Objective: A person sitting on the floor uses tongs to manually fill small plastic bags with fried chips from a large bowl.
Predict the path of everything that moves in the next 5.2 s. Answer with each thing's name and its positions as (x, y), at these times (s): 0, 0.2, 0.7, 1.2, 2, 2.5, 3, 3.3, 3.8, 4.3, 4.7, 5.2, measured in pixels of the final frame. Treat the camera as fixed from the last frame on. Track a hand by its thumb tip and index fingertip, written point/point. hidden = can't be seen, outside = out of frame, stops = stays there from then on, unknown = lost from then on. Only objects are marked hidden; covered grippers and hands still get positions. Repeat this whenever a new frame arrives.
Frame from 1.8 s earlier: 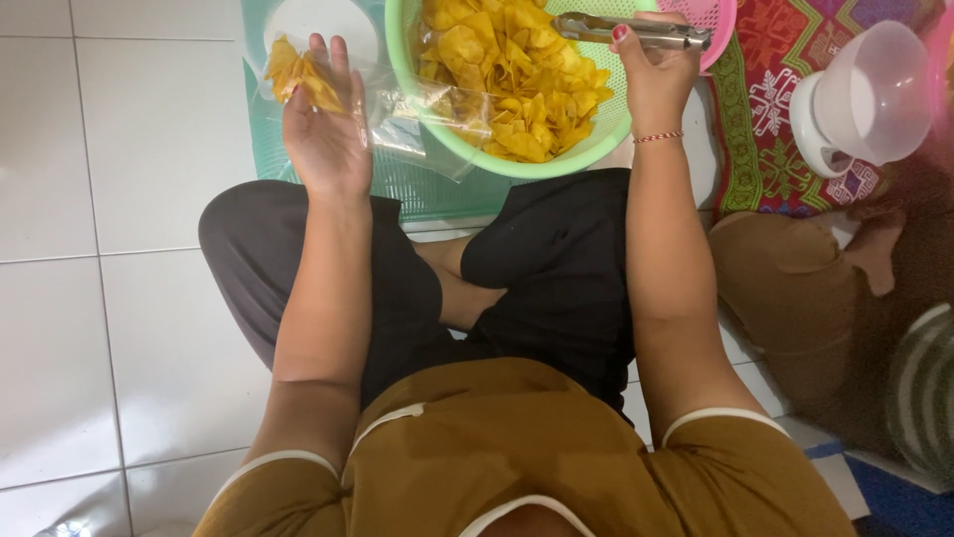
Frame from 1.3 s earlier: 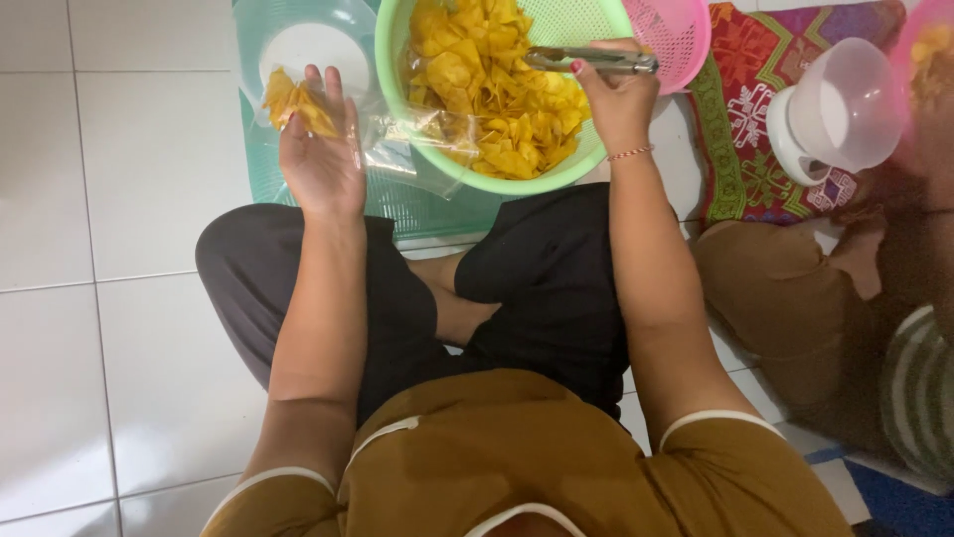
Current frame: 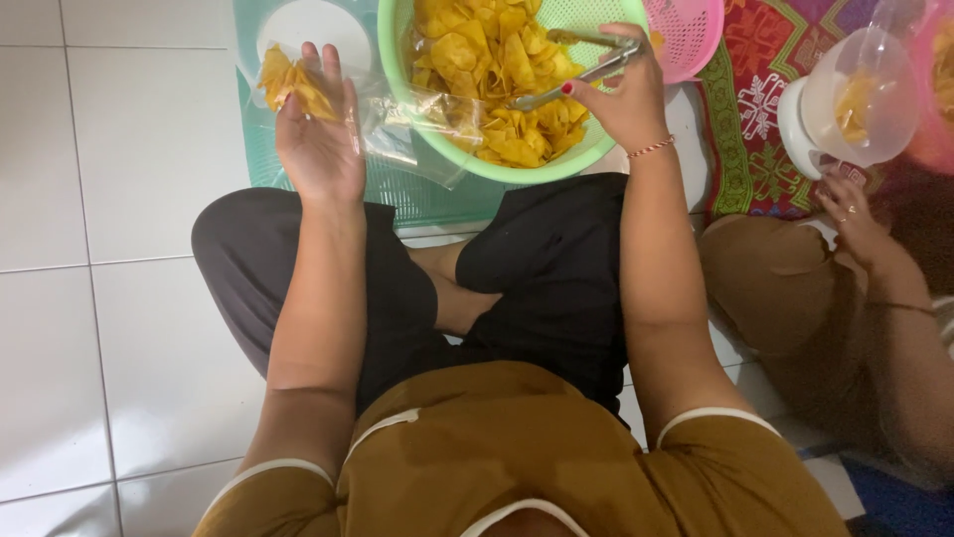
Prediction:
metal tongs: (581, 70) (593, 79) (553, 92) (560, 87) (579, 93) (569, 93) (578, 84) (585, 68) (577, 75) (574, 87) (573, 79) (571, 79)
right hand: (566, 88)/(600, 32) (590, 108)/(608, 48) (552, 124)/(589, 65) (566, 115)/(593, 97) (609, 116)/(594, 85) (602, 108)/(583, 80) (602, 105)/(594, 76) (605, 90)/(605, 77) (596, 97)/(598, 75) (598, 107)/(598, 78) (595, 97)/(598, 81) (590, 97)/(598, 84)

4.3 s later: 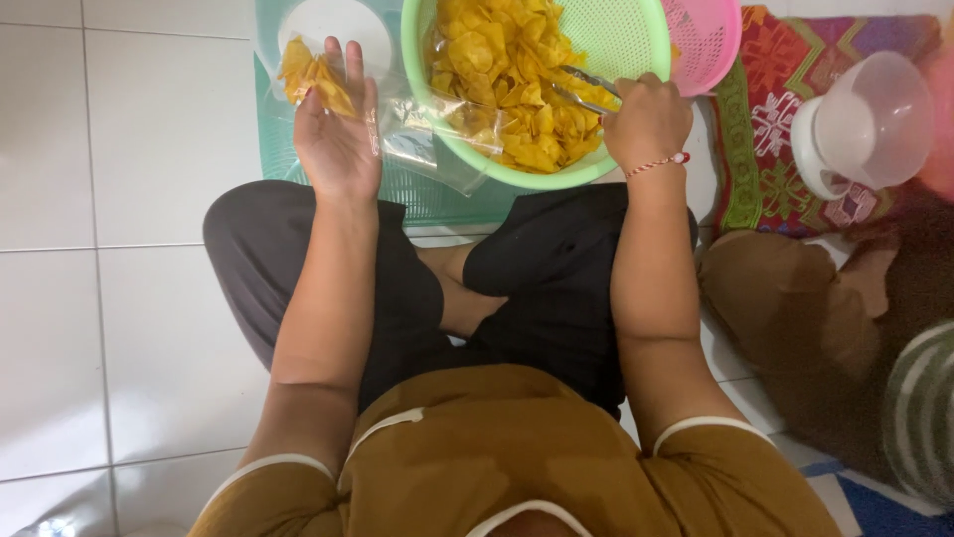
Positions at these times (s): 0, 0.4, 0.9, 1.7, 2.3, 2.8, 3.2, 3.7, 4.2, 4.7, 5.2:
metal tongs: (596, 94) (595, 86) (593, 86) (581, 107) (604, 99) (611, 104) (619, 80) (603, 77) (618, 58) (606, 54) (594, 60)
large yellow fried chip: hidden hidden hidden hidden hidden hidden hidden (559, 50) outside outside (540, 9)
right hand: (618, 116)/(620, 87) (616, 106)/(619, 89) (610, 105)/(619, 93) (602, 126)/(587, 105) (623, 115)/(616, 95) (646, 87)/(663, 86) (651, 77)/(677, 68) (627, 88)/(628, 80) (641, 96)/(636, 56) (621, 89)/(627, 76) (624, 94)/(620, 71)

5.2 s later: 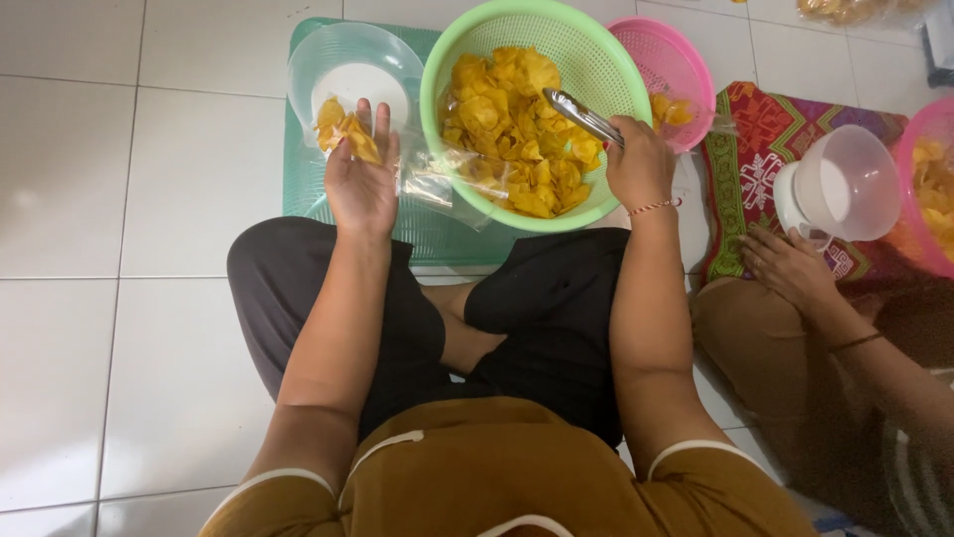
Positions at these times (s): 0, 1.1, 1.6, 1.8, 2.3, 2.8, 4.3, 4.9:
metal tongs: (586, 118) (533, 210) (460, 193) (459, 192) (464, 185) (514, 171) (503, 203) (506, 204)
clear plastic bag partly filled with chips: (400, 154) (394, 165) (398, 164) (397, 164) (409, 163) (383, 149) (404, 184) (410, 194)
large yellow fried chip: (538, 76) (453, 194) (382, 158) (380, 152) (388, 143) (346, 143) (378, 165) (383, 171)
left hand: (342, 137)/(354, 114) (359, 144)/(356, 106) (416, 164)/(390, 117) (413, 164)/(383, 122) (401, 158)/(404, 126) (330, 137)/(330, 110) (356, 142)/(362, 111) (364, 143)/(362, 115)
right hand: (614, 146)/(610, 127) (566, 220)/(551, 198) (491, 210)/(494, 180) (501, 215)/(500, 178) (493, 206)/(503, 176) (539, 212)/(538, 173) (495, 226)/(494, 188) (492, 218)/(497, 177)

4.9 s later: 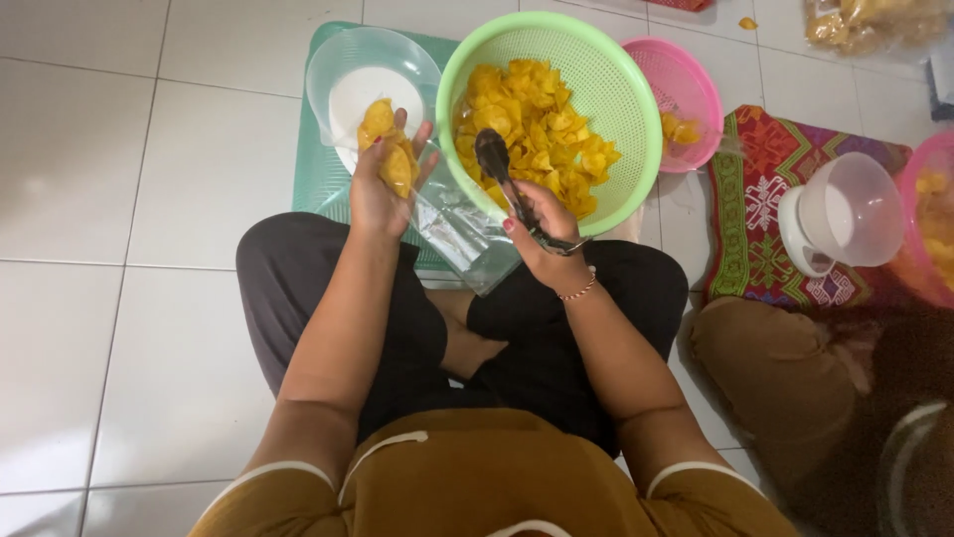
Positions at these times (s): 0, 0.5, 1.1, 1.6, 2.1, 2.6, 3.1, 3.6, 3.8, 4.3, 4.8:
metal tongs: (519, 204) (524, 183) (525, 167) (524, 127) (504, 109) (562, 80) (542, 150) (541, 121) (555, 118) (590, 103) (537, 83)
clear plastic bag partly filled with chips: (422, 191) (431, 189) (440, 174) (435, 146) (435, 166) (405, 155) (384, 137) (388, 148) (385, 142) (378, 154) (376, 155)
large yellow fried chip: (396, 167) (402, 160) (406, 143) (396, 117) (396, 138) (368, 136) (358, 113) (352, 130) (341, 128) (338, 136) (336, 138)
left hand: (380, 139)/(379, 112) (375, 138)/(373, 113) (380, 121)/(387, 82) (368, 112)/(356, 56) (358, 113)/(384, 100) (342, 116)/(368, 105) (337, 99)/(371, 69) (326, 114)/(346, 87) (313, 115)/(331, 87) (311, 124)/(329, 90) (309, 126)/(326, 91)
right hand: (504, 218)/(512, 177) (504, 209)/(522, 158) (505, 170)/(496, 117) (511, 154)/(507, 89) (499, 170)/(506, 91) (548, 134)/(582, 80) (568, 164)/(582, 126) (526, 136)/(569, 96) (543, 129)/(578, 90) (576, 107)/(597, 90) (531, 88)/(546, 77)

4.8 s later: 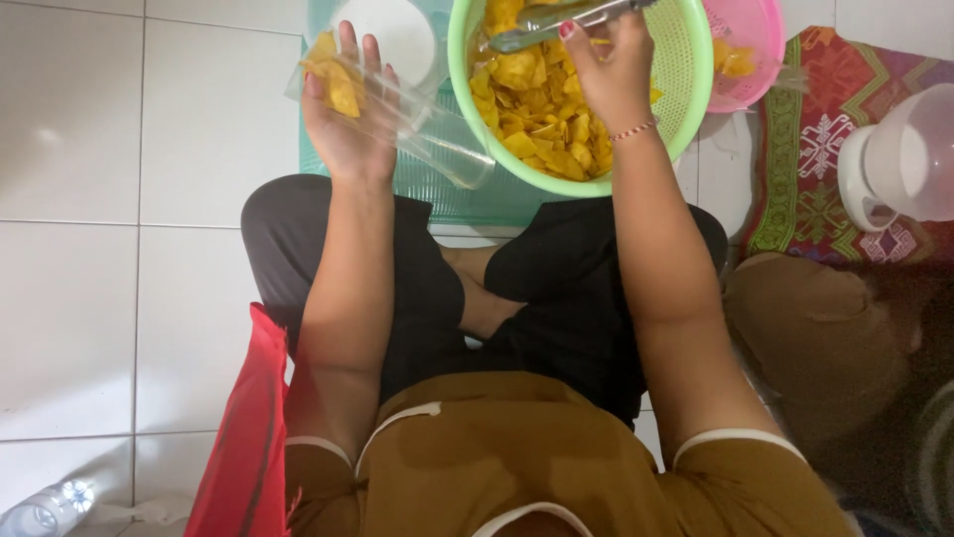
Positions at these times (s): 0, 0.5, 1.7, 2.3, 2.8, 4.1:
metal tongs: (574, 19) (586, 20) (541, 48) (554, 40) (542, 43) (552, 27)
clear plastic bag partly filled with chips: (388, 110) (389, 112) (385, 121) (383, 125) stops
right hand: (567, 26)/(586, 11) (576, 24)/(597, 14) (532, 64)/(546, 32) (537, 49)/(567, 20) (534, 47)/(545, 39) (552, 44)/(536, 16)

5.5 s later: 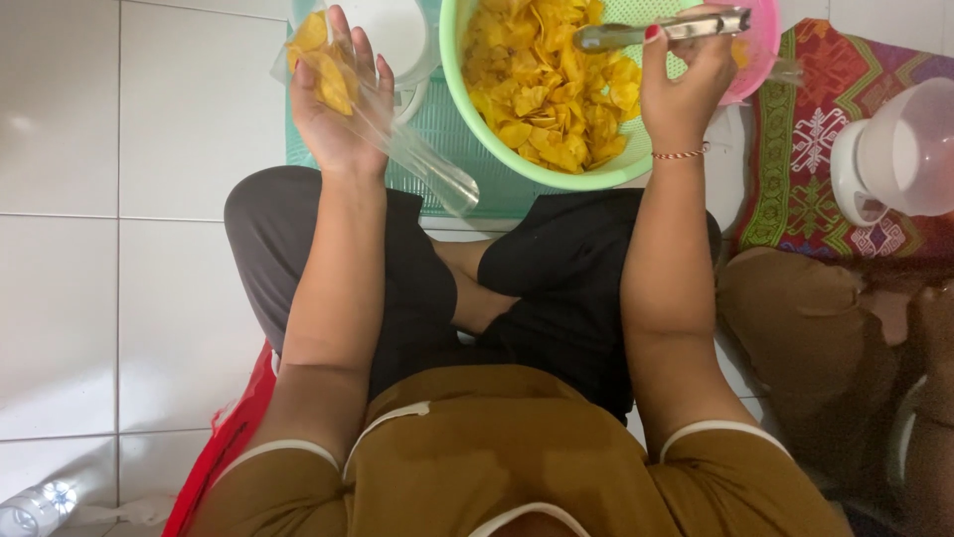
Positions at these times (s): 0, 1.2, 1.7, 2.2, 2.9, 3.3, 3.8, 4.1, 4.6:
metal tongs: (662, 30) (621, 84) (625, 71) (666, 68) (667, 60) (670, 67) (672, 74) (641, 79) (654, 75)
clear plastic bag partly filled with chips: (373, 119) (389, 100) (386, 100) (387, 102) (385, 104) (386, 106) (386, 110) (391, 114) (397, 115)
large yellow fried chip: (334, 87) (339, 71) (338, 72) (339, 73) (338, 77) (340, 77) (344, 80) (349, 76) (354, 77)
left hand: (302, 64)/(316, 24) (292, 57)/(323, 24) (292, 56)/(321, 24) (293, 60)/(318, 24) (295, 60)/(320, 26) (297, 61)/(319, 26) (300, 64)/(321, 31) (309, 61)/(329, 25) (312, 60)/(336, 23)
right hand: (657, 26)/(678, 12) (611, 96)/(632, 57) (617, 68)/(631, 53) (652, 66)/(674, 49) (656, 69)/(661, 53) (660, 77)/(665, 54) (664, 82)/(677, 56) (636, 98)/(646, 65) (620, 97)/(668, 43)

